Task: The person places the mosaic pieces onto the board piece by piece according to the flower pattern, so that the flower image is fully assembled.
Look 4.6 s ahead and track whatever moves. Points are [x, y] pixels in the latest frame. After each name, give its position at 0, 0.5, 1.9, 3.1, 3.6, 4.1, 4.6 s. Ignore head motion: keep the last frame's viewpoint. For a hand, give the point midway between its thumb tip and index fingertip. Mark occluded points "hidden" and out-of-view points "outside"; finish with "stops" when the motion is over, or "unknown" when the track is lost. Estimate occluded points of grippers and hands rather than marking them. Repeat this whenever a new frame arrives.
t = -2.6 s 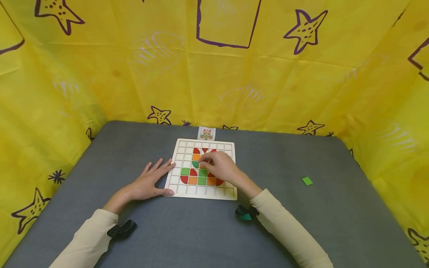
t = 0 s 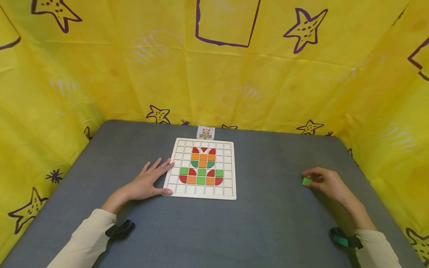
green square mosaic tile: [306, 182] [292, 179] [250, 170] [214, 175] [203, 183] [199, 190] [199, 189]
right hand: [303, 181] [290, 177] [247, 168] [210, 174] [199, 182] [194, 188] [195, 188]

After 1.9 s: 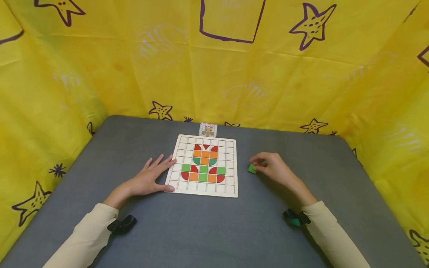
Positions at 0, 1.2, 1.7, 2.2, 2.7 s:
green square mosaic tile: [253, 169] [216, 173] [205, 180] [201, 187] [201, 187]
right hand: [250, 166] [212, 172] [201, 180] [196, 185] [196, 186]

